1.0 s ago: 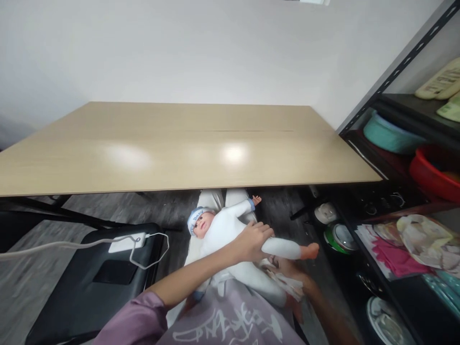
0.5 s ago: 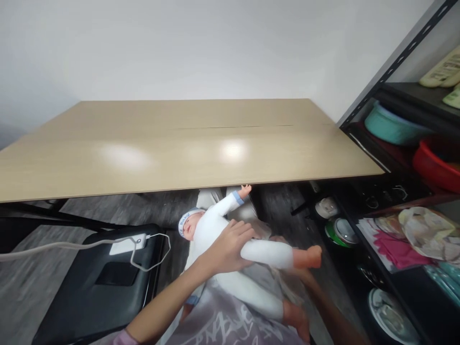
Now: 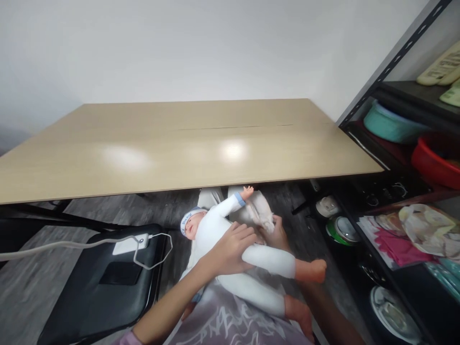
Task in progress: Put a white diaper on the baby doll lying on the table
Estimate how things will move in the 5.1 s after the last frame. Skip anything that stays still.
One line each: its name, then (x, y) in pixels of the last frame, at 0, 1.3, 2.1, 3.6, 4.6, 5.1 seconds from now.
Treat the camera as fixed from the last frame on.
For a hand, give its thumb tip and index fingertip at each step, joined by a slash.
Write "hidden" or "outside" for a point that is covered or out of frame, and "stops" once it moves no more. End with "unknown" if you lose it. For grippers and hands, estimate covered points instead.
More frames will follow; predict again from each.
baby doll in white outfit: (224, 249) (224, 253) (227, 259) (225, 139) (222, 120) (222, 117)
white diaper: (257, 214) (247, 212) (239, 199) (239, 199) (239, 199) (243, 210)
left hand: (257, 258)/(260, 246) (258, 273)/(266, 258) (202, 271)/(192, 257) (203, 134)/(196, 131) (205, 129)/(190, 117) (233, 218)/(230, 219)
right hand: (258, 225)/(265, 217) (255, 201)/(255, 191) (232, 221)/(224, 212) (244, 134)/(247, 126) (243, 130)/(247, 116) (258, 210)/(257, 205)

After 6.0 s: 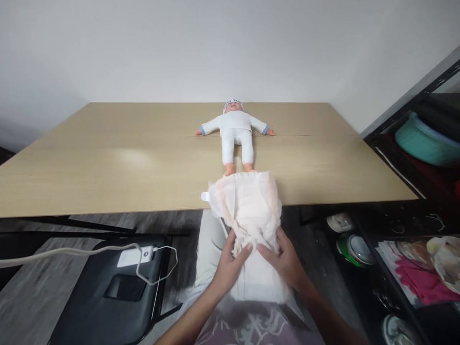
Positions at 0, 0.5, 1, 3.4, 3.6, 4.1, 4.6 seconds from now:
baby doll in white outfit: (236, 128) (236, 128) (236, 128) (229, 115) (231, 119) (233, 128) (233, 128)
white diaper: (252, 233) (248, 224) (246, 216) (234, 158) (235, 156) stops
left hand: (252, 243)/(247, 227) (243, 226)/(242, 226) (242, 233)/(241, 228) (243, 123)/(245, 113) (243, 137)/(246, 126) (217, 162)/(221, 151) (214, 164)/(223, 156)
right hand: (258, 245)/(258, 228) (260, 221)/(269, 209) (231, 207)/(233, 186) (236, 139)/(237, 142) (243, 144)/(248, 131) (257, 156)/(246, 156) (256, 156)/(246, 158)

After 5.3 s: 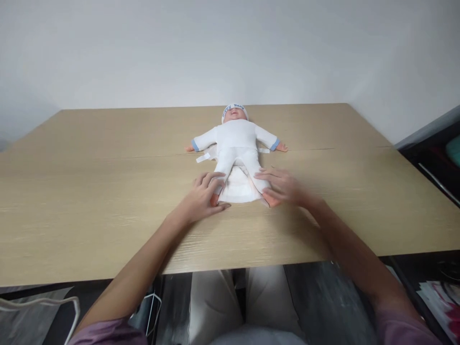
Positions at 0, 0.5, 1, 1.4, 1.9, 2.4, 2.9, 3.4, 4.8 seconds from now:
white diaper: (239, 183) (239, 163) (235, 149) (241, 179) (241, 179) (245, 183) (242, 184) stops
left hand: (229, 205)/(225, 189) (222, 155)/(222, 157) (224, 132)/(223, 136) (224, 160)/(227, 164) (218, 168)/(216, 161) (263, 167)/(258, 159) (262, 169)/(259, 159) (262, 174)/(258, 161) (259, 171)/(256, 153)
right hand: (263, 191)/(254, 181) (258, 157)/(254, 157) (245, 130)/(244, 138) (256, 159)/(256, 165) (277, 174)/(280, 170) (273, 174)/(278, 173) (275, 176)/(279, 177) (290, 146)/(291, 159) (257, 174)/(252, 163)

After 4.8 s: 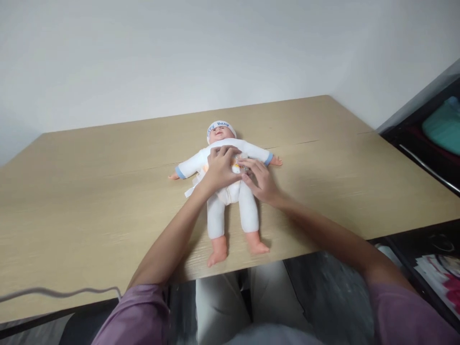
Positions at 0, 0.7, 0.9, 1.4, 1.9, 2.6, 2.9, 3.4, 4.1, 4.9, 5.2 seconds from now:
white diaper: (230, 188) (226, 184) (225, 187) (225, 188) (227, 186) (224, 179) (228, 183) stops
left hand: (246, 172)/(241, 154) (199, 184)/(193, 182) (201, 188)/(192, 190) (198, 167)/(195, 180) (203, 163)/(206, 163) (219, 201)/(220, 205) (230, 205)/(223, 206) (228, 199)/(224, 201) (226, 196)/(211, 193) (218, 190)/(222, 185) (218, 191)/(221, 186)
right hand: (243, 175)/(237, 164) (225, 173)/(223, 173) (206, 176)/(209, 173) (201, 183)/(205, 167) (213, 166)/(207, 159) (226, 196)/(222, 193) (240, 200)/(243, 198) (237, 198)/(237, 196) (239, 194)/(245, 186) (237, 191)/(242, 192) (239, 189)/(243, 188)

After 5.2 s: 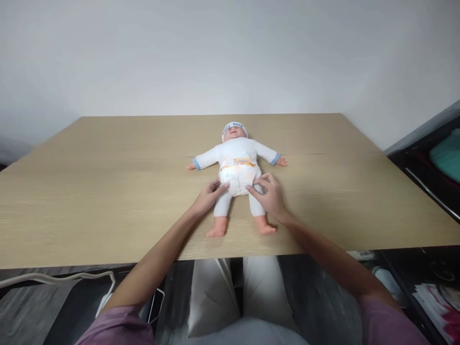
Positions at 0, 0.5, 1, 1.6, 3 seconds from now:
baby doll in white outfit: (238, 163) (238, 163) (239, 164) (287, 316) outside
white diaper: (239, 177) (240, 177) (240, 177) (240, 177) outside
left hand: (231, 184)/(232, 182) (216, 177)/(211, 166) (217, 160)/(210, 153) (227, 326)/(215, 297) outside
right hand: (248, 186)/(251, 186) (267, 171)/(269, 162) (259, 158)/(262, 148) (294, 250)/(281, 231) (288, 334)/(280, 320)

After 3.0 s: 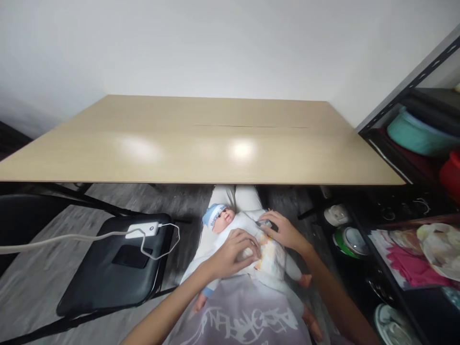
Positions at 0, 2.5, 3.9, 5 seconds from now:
baby doll in white outfit: (248, 249) (236, 249) (233, 251) (250, 189)
white diaper: (268, 261) hidden (252, 197) hidden
left hand: (258, 259)/(257, 258) (270, 276)/(275, 259) (265, 275)/(271, 259) (225, 174)/(214, 168)

